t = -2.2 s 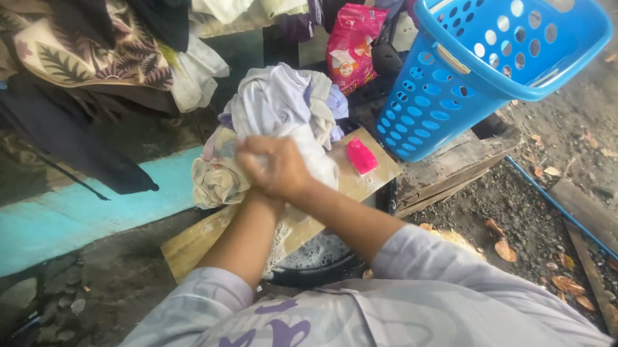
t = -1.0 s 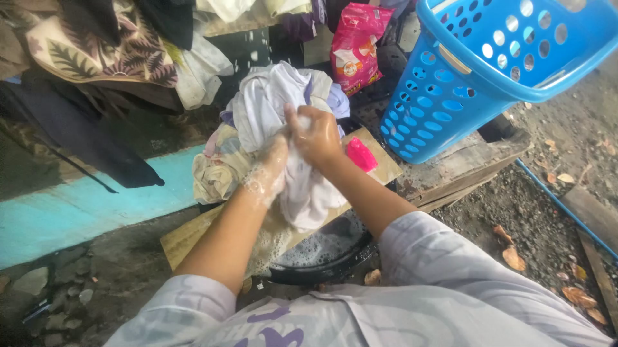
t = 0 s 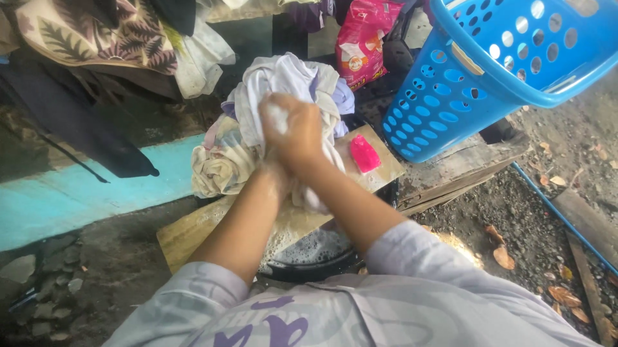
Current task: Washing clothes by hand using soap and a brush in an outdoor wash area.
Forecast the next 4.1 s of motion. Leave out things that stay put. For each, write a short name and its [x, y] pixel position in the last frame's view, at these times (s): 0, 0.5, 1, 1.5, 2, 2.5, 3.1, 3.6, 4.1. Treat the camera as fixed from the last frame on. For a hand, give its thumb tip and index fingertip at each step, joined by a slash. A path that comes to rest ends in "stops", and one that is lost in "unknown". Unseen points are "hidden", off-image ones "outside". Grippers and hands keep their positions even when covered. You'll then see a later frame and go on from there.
white buttoned garment: [314, 173] [312, 181] [308, 147] [304, 187] [296, 151] [300, 187] [288, 172] [265, 145] [284, 137]
left hand: [267, 113]/[298, 111] [283, 107]/[288, 111] [272, 115]/[283, 113] [293, 124]/[300, 120] [286, 146]/[285, 138] [264, 123]/[280, 126] [264, 128]/[266, 130] [222, 114]/[253, 102] [205, 92]/[219, 101]
right hand: [261, 104]/[270, 99] [287, 150]/[292, 141] [345, 69]/[352, 48] [280, 106]/[286, 100] [304, 86]/[311, 67] [238, 139]/[253, 140] [299, 46]/[309, 72] [258, 182]/[266, 136] [368, 69]/[345, 75]

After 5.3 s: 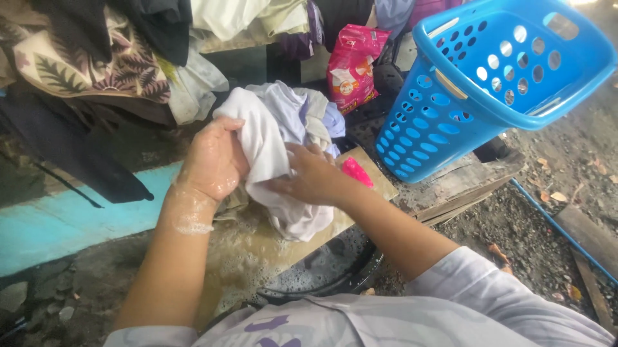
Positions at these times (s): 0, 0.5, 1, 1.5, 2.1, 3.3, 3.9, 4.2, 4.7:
white buttoned garment: [275, 169] [293, 180] [287, 188] [283, 168] [300, 151] [317, 155] [304, 195] [304, 199] [294, 160]
left hand: [235, 117]/[258, 108] [256, 121]/[272, 121] [260, 139]/[277, 142] [246, 124]/[265, 111] [262, 112]/[287, 120] [266, 172]/[289, 158] [276, 143]/[296, 146] [266, 124]/[278, 145] [264, 118]/[303, 126]
right hand: [265, 186]/[283, 158] [299, 129]/[286, 133] [281, 138]/[278, 134] [287, 145]/[312, 129] [370, 90]/[351, 93] [410, 32]/[393, 33] [279, 129]/[282, 136] [287, 191]/[281, 161] [317, 92]/[318, 90]

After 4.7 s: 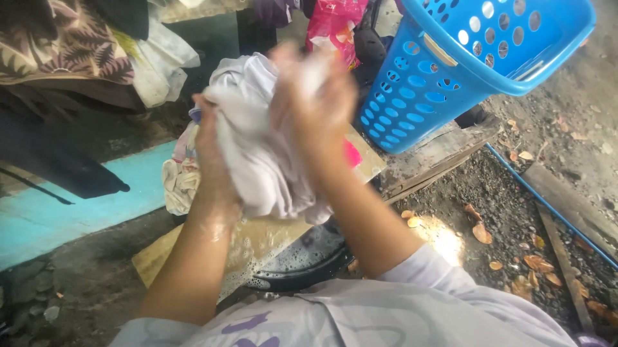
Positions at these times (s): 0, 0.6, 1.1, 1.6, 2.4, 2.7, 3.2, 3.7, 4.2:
white buttoned garment: [270, 149] [283, 199] [308, 128] [277, 184] [283, 159] [289, 189] [291, 185] [240, 119] [272, 201]
left hand: [233, 104]/[279, 110] [254, 114]/[261, 139] [249, 142]/[259, 142] [266, 139]/[254, 137] [232, 86]/[285, 87] [252, 113]/[281, 123] [290, 143]/[298, 143] [118, 68]/[168, 42] [224, 145]/[261, 159]
right hand: [291, 72]/[292, 69] [258, 154]/[275, 153] [346, 8]/outside [246, 114]/[251, 113] [289, 40]/[290, 54] [232, 96]/[242, 104] [321, 46]/[288, 85] [331, 145]/[328, 144] [219, 142]/[228, 163]

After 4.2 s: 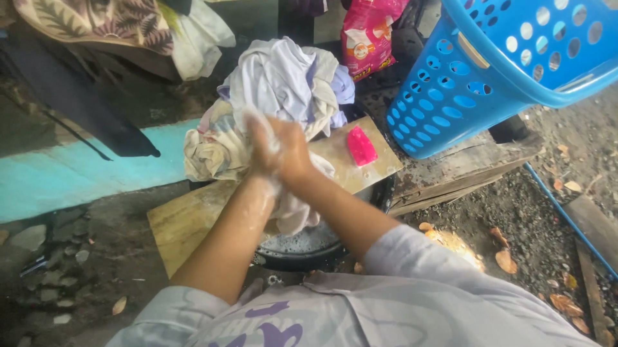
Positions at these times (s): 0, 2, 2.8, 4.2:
white buttoned garment: [290, 188] [339, 144] [287, 211] [322, 123]
left hand: [252, 129]/[285, 147] [224, 188]/[228, 169] [312, 248]/[308, 251] [324, 145]/[299, 113]
right hand: [248, 123]/[254, 145] outside [325, 237]/[320, 235] outside

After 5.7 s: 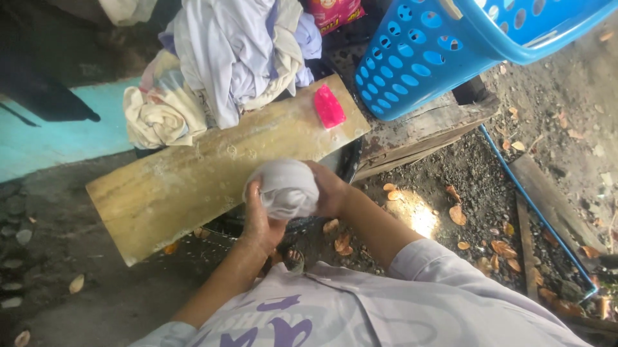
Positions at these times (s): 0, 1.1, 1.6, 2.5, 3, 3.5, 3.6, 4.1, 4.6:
white buttoned garment: [284, 189] [256, 170] [258, 185] [301, 176] [294, 171] [269, 155] [270, 157] [285, 117] outside
wooden washing board: [227, 164] [201, 123] [205, 131] [225, 150] [225, 150] [225, 150] [225, 150] [225, 150] [211, 164]
left hand: [256, 175]/[276, 172] [242, 150]/[237, 156] [248, 167]/[231, 177] [315, 178]/[303, 140] [292, 166]/[282, 153] [245, 136]/[266, 134] [249, 138]/[274, 136] [249, 114]/[273, 122] [214, 132]/[218, 132]
right hand: [294, 163]/[273, 178] [291, 133]/[282, 142] [279, 160]/[278, 158] [303, 152]/[270, 174] [303, 143]/[280, 146] [273, 131]/[278, 122] [270, 138]/[272, 127] [299, 85]/[311, 82] outside

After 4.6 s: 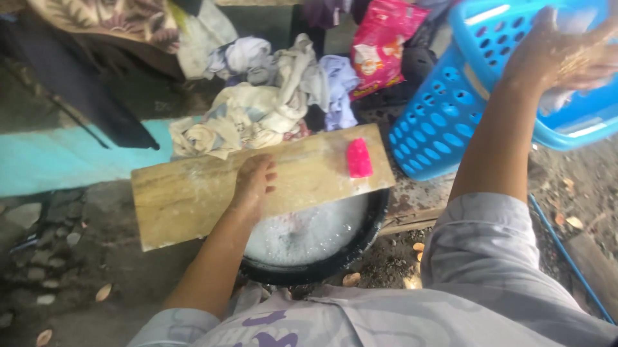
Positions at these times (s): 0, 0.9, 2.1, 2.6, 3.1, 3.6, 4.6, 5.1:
white and purple garment: [241, 58] [247, 62] [248, 102] [252, 98] [255, 86] [273, 95] stops
cream printed garment: [241, 120] [260, 126] [224, 147] [224, 148] [210, 138] stops
gray and black sock: hidden hidden [268, 118] [268, 118] [272, 100] [318, 180] [317, 180] [312, 176]
left hand: [268, 159]/[270, 159] [267, 146]/[254, 130] [215, 98]/[212, 103] [222, 116]/[212, 103] [258, 98]/[251, 62] [309, 183]/[319, 173] [313, 189]/[317, 187] [306, 168]/[303, 173]
right hand: [555, 2]/outside [262, 79]/[276, 45] [274, 110]/[266, 68] [267, 107]/[290, 52] [283, 98]/[292, 96] [328, 169]/[339, 177] [330, 165]/[321, 159] [320, 172]/[320, 162]

